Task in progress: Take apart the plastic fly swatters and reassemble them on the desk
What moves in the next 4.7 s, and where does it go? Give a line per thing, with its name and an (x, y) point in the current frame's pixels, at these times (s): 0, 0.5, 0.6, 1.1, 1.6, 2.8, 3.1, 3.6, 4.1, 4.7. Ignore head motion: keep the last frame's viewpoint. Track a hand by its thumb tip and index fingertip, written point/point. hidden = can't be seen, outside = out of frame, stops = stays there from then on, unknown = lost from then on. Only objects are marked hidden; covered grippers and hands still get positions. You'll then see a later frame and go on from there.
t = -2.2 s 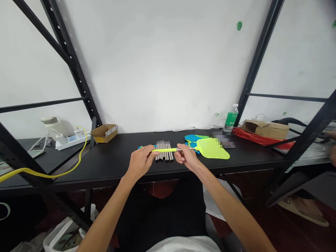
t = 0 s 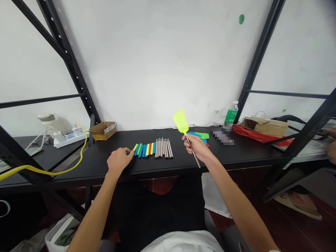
lime green swatter head: (181, 121) (163, 129) (159, 131) (126, 128) (115, 138) (146, 136) (151, 137) (191, 135) stops
lime green handle grip: (134, 149) (127, 150) (127, 150) (127, 150) (127, 150) (127, 150) (127, 150) (132, 145) (132, 147) (129, 149)
metal swatter rod: (193, 151) (182, 167) (178, 171) (177, 165) (174, 146) hidden hidden (171, 147) stops
left hand: (133, 152)/(131, 154) (156, 144)/(158, 146) (162, 146)/(165, 149) (139, 138)/(137, 139) (123, 146)/(122, 145) (150, 148)/(150, 144) (158, 152)/(157, 150) (142, 150)/(139, 145) (148, 153)/(148, 145) (149, 153)/(149, 146)
right hand: (185, 135)/(183, 139) (171, 145)/(173, 150) (167, 148)/(170, 153) (167, 148)/(167, 154) (173, 140)/(174, 137) (164, 144)/(165, 134) (161, 144)/(164, 130) (200, 138)/(197, 135) (171, 154)/(168, 146) (171, 155)/(171, 149)

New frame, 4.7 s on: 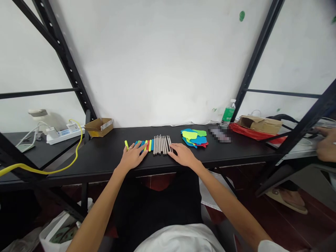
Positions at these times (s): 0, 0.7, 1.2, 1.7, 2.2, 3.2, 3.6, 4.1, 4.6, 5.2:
lime green handle grip: (127, 146) (130, 144) (132, 143) (132, 143) (132, 143) (128, 145) (128, 145) (133, 140) (138, 139) (139, 139)
metal swatter rod: (171, 143) (171, 143) (171, 143) (171, 143) (172, 143) (187, 135) (188, 137) (182, 138) (178, 140) (173, 138)
left hand: (147, 150)/(147, 143) (146, 149)/(143, 143) (145, 148)/(141, 143) (145, 148)/(141, 143) (145, 148)/(142, 143) (130, 146)/(129, 143) (128, 148)/(125, 146) (128, 145)/(129, 143) (132, 144)/(134, 142) (133, 143)/(135, 140)
right hand: (169, 152)/(169, 146) (170, 152)/(169, 146) (170, 152)/(169, 146) (170, 152)/(168, 147) (175, 148)/(176, 148) (179, 140)/(180, 143) (182, 137)/(178, 141) (183, 134)/(180, 138) (182, 136)/(182, 138) (184, 135)/(178, 136)

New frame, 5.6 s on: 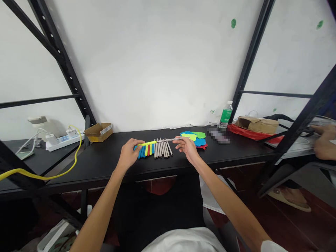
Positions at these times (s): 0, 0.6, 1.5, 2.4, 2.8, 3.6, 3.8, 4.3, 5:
lime green handle grip: (148, 143) (150, 144) (158, 146) (160, 145) (162, 145) (161, 145) (163, 150) (152, 152) hidden
metal swatter rod: (169, 140) (170, 141) (174, 141) (176, 140) (177, 140) (176, 141) (174, 143) (164, 142) (165, 143)
left hand: (141, 145)/(145, 143) (144, 146)/(147, 144) (151, 145)/(153, 144) (150, 144)/(150, 156) (155, 147)/(153, 155) (158, 150)/(156, 152) (162, 151)/(160, 158) (158, 149)/(158, 154) (158, 149)/(158, 154)
right hand: (182, 137)/(176, 138) (183, 138)/(177, 139) (180, 137)/(174, 140) (181, 136)/(176, 139) (181, 136)/(177, 139) (178, 137)/(174, 141) (174, 139)/(170, 145) (178, 140)/(177, 142) (189, 139)/(190, 135)

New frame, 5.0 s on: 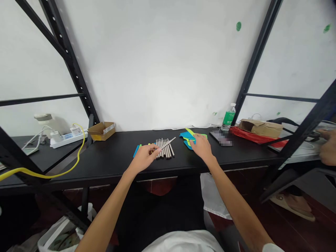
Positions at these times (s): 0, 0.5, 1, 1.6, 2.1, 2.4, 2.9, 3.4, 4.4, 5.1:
lime green swatter head: (192, 134) (200, 136) (201, 132) (189, 137) (178, 141) (179, 141) (179, 142) (179, 142) (177, 143) (176, 143)
metal swatter rod: (167, 143) (169, 144) (172, 144) (161, 149) (160, 145) (161, 145) (162, 146) (161, 148) stops
left hand: (161, 150)/(160, 154) (162, 150)/(161, 155) (165, 151)/(164, 155) (154, 153)/(155, 152) stops
right hand: (191, 140)/(192, 136) (205, 135)/(211, 125) (206, 130)/(206, 130) (193, 138)/(197, 133) (181, 143)/(182, 140) (183, 143)/(183, 141) (182, 143)/(183, 140) (183, 143)/(183, 139) (181, 144)/(181, 140) (180, 145)/(179, 141)

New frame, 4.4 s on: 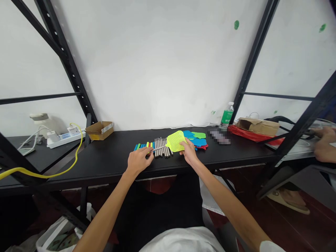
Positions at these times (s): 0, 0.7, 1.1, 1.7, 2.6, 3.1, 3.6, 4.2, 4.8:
lime green swatter head: (176, 141) (175, 141) (181, 140) (176, 141) (176, 142) (177, 142) (171, 129) (138, 134) (136, 135)
lime green handle grip: hidden hidden (146, 148) (147, 151) (147, 151) (148, 151) (146, 145) (129, 146) (130, 147)
metal swatter rod: (159, 148) (158, 148) (161, 144) (159, 147) (160, 147) (160, 147) (156, 138) (132, 141) (132, 143)
left hand: (151, 152)/(153, 150) (152, 151)/(153, 149) (150, 147)/(148, 145) (153, 151)/(150, 147) (151, 150)/(151, 149) (151, 151)/(151, 146) (145, 149)/(151, 147) (133, 150)/(132, 148) (137, 151)/(134, 151)
right hand: (180, 143)/(179, 138) (178, 143)/(178, 140) (186, 141)/(187, 138) (182, 142)/(181, 139) (181, 143)/(180, 142) (182, 142)/(182, 141) (184, 140)/(185, 137) (180, 144)/(177, 141) (174, 151)/(171, 152)

